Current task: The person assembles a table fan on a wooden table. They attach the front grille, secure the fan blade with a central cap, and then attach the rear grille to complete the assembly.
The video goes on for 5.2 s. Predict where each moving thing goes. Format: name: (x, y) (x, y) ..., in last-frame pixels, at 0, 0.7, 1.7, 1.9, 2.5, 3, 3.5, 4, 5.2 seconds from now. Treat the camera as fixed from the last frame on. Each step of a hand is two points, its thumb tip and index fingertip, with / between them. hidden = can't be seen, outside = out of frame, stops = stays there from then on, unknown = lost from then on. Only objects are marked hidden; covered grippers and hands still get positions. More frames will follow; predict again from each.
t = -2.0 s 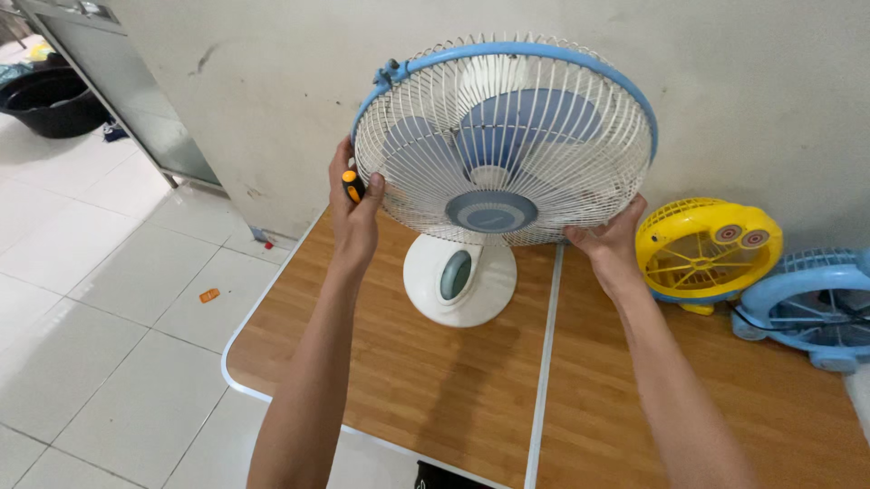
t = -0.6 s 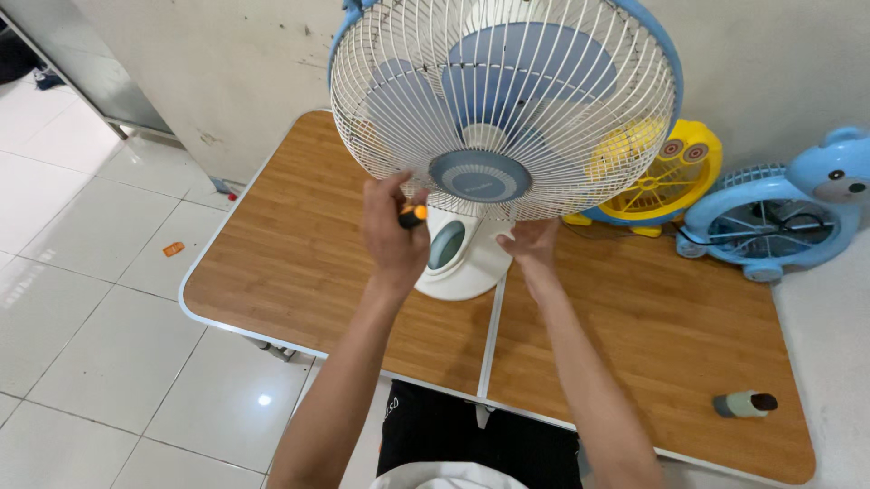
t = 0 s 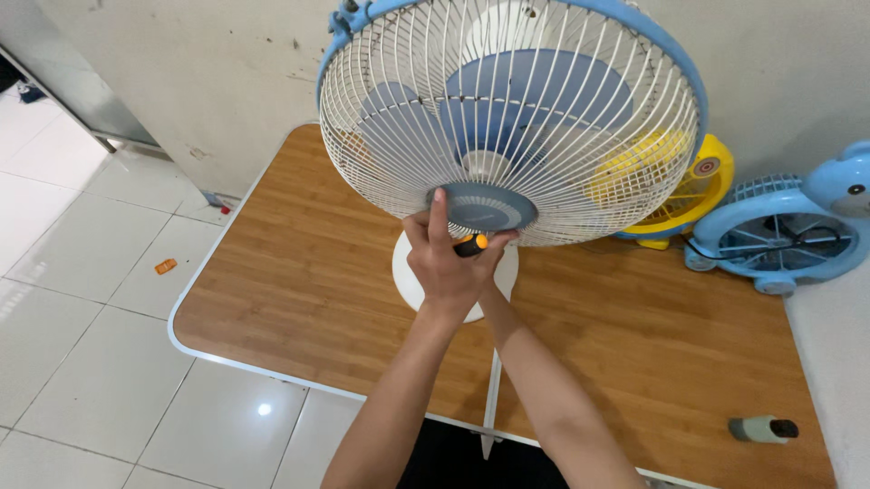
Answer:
white and blue table fan: (489, 163) (512, 168) (545, 204) (546, 207) (555, 208) (562, 221) (541, 216) (554, 220) (591, 198)
orange and black screwdriver: (469, 246) (455, 237) (452, 267) (417, 250) (413, 230) (416, 243) (409, 259) (467, 279) (461, 234)
left hand: (517, 236)/(438, 193) (518, 244)/(425, 188) (503, 258)/(442, 220) (455, 234)/(395, 204) (458, 226)/(407, 189) (468, 240)/(406, 203) (465, 249)/(379, 207) (507, 292)/(464, 265) (469, 238)/(448, 215)
right hand: (505, 226)/(457, 212) (520, 228)/(473, 213) (618, 298)/(711, 233) (647, 282)/(811, 203) (663, 273)/(821, 205) (679, 290)/(816, 224) (636, 292)/(745, 231) (656, 273)/(809, 184) (743, 276)/(846, 228)

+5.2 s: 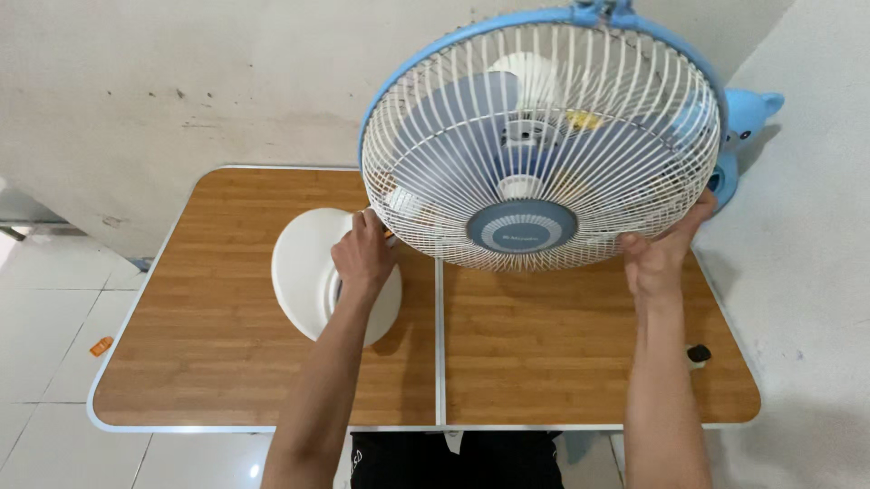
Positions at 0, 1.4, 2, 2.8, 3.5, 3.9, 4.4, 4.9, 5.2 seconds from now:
white and blue table fan: (496, 183) (472, 221) (480, 199) (473, 195) (468, 192) (470, 200) stops
orange and black screwdriver: (389, 238) (372, 219) (429, 166) (404, 222) (456, 138) (447, 156) (431, 180) (416, 175) (461, 122)
left hand: (397, 240)/(372, 222) (352, 212)/(355, 206) (448, 159)/(435, 146) (421, 211)/(411, 210) (469, 134)/(460, 127) (459, 155)/(449, 146) (441, 174)/(432, 167) (433, 168)/(417, 167) (455, 126)/(460, 122)
right hand: (626, 232)/(697, 176) (580, 261)/(584, 248) (578, 183)/(597, 170) (536, 134)/(549, 117) (497, 138)/(508, 113) (488, 153)/(498, 127) (468, 163)/(475, 132) (460, 169)/(462, 141) (480, 124)/(476, 115)

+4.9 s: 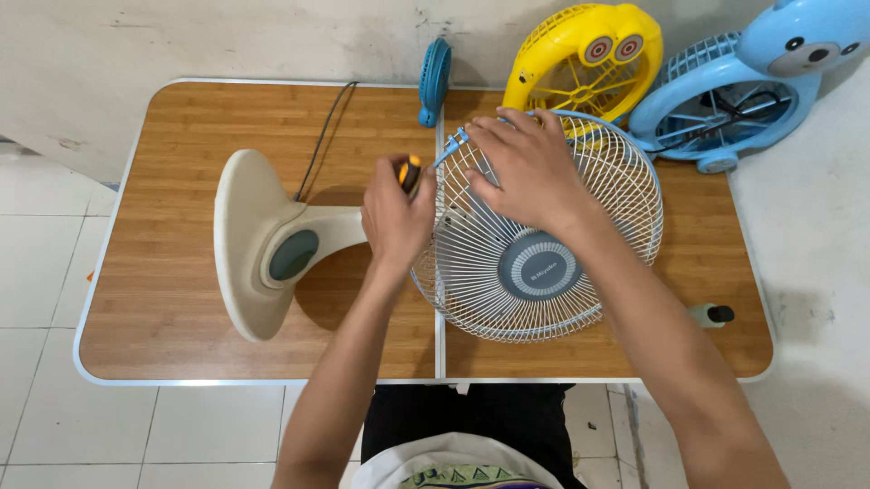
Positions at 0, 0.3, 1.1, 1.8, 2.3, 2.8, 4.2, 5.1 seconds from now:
orange and black screwdriver: (408, 177) (471, 92) (502, 78) (505, 83) (507, 81) (503, 87) (508, 89) (498, 97)
left hand: (431, 168)/(409, 162) (462, 102)/(470, 89) (500, 86)/(506, 75) (506, 93)/(507, 80) (508, 90)/(508, 78) (503, 80)/(513, 86) (506, 87)/(518, 94) (498, 87)/(506, 100)
right hand: (470, 173)/(472, 126) (500, 103)/(493, 82) (528, 60)/(527, 53) (522, 60)/(519, 63) (524, 58)/(519, 63) (521, 61)/(516, 61) (521, 76)/(520, 63) (519, 86)/(512, 63)

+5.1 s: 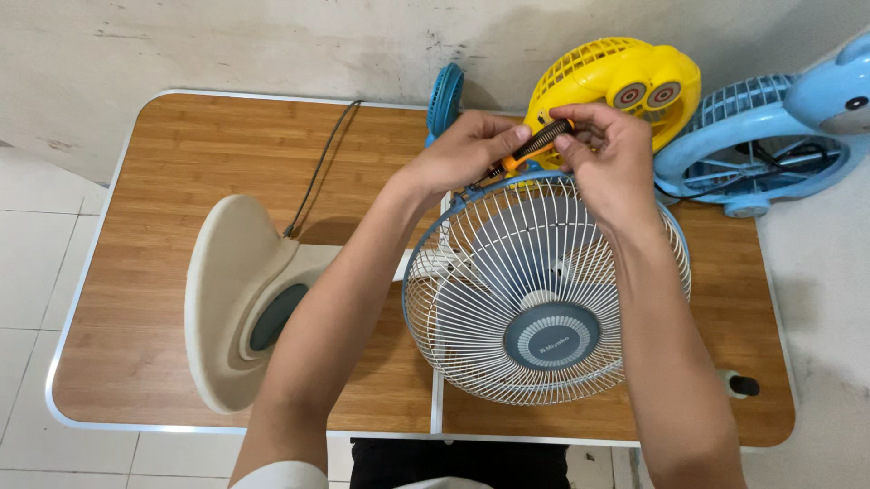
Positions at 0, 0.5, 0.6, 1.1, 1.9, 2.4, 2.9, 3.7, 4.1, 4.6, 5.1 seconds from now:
left hand: (532, 138)/(539, 149) (535, 154)/(537, 156) (536, 157)/(538, 154) (529, 149)/(532, 158) (532, 158)/(524, 167) (538, 144)/(541, 156) (537, 162)/(530, 161) (537, 170)/(527, 162) (534, 149)/(535, 165) (542, 160)/(531, 160) (539, 150)/(535, 160)
right hand: (555, 137)/(549, 113) (564, 115)/(574, 129) (565, 121)/(572, 128) (569, 121)/(575, 113) (561, 122)/(569, 118) (555, 144)/(568, 105) (562, 125)/(568, 125) (558, 131)/(567, 123) (563, 141)/(567, 112) (567, 132)/(570, 113) (568, 118)/(575, 121)

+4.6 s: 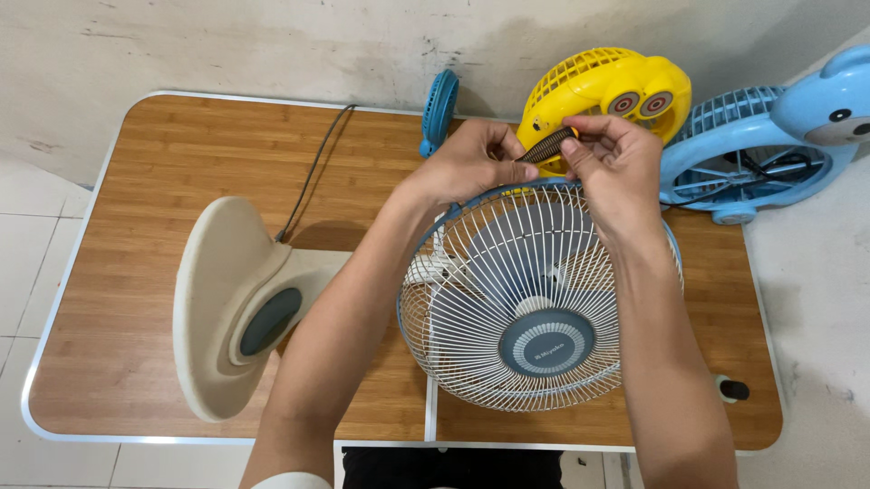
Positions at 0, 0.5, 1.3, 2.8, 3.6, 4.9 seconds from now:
white and blue table fan: (484, 289) (486, 289) (489, 288) (493, 287) (492, 287) (488, 327)
orange and black screwdriver: (538, 151) (542, 155) (545, 153) (547, 137) (550, 142) (415, 307)
left hand: (538, 170)/(526, 169) (534, 160)/(530, 170) (538, 158)/(536, 170) (535, 150)/(540, 167) (535, 144)/(536, 165) (423, 302)/(413, 285)
right hand: (562, 142)/(564, 123) (563, 128)/(569, 131) (566, 124)/(574, 130) (567, 127)/(572, 129) (567, 140)/(563, 114) (522, 329)/(544, 286)

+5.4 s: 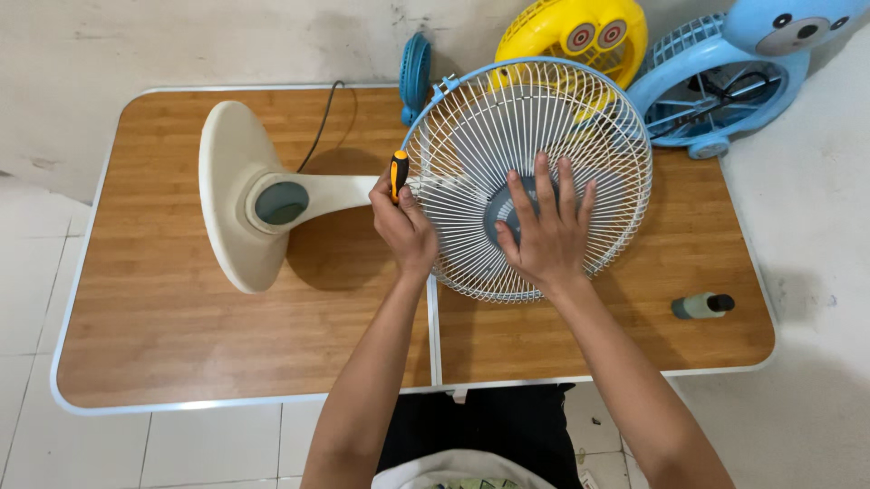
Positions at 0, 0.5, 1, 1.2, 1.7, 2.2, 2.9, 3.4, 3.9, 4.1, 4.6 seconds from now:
white and blue table fan: (473, 190) (472, 167) (472, 168) (469, 168) (470, 170) (470, 170) (470, 170) (465, 162) stops
orange and black screwdriver: (398, 179) (401, 158) (398, 169) (392, 203) (376, 271) (381, 281) (367, 286) stops
left hand: (404, 184)/(395, 173) (407, 166)/(399, 156) (406, 175)/(398, 165) (393, 211)/(389, 201) (374, 276)/(377, 260) (389, 288)/(382, 266) (461, 235)/(429, 194) (459, 203)/(384, 164) (453, 207)/(384, 174) (454, 207)/(387, 176) (455, 211)/(388, 182)
right hand: (497, 220)/(511, 173) (497, 198)/(510, 151) (489, 212)/(503, 171) (459, 237)/(466, 198) (410, 288)/(403, 262) (413, 290)/(407, 262) (493, 229)/(490, 210) (579, 206)/(653, 175) (578, 214)/(645, 178) stops

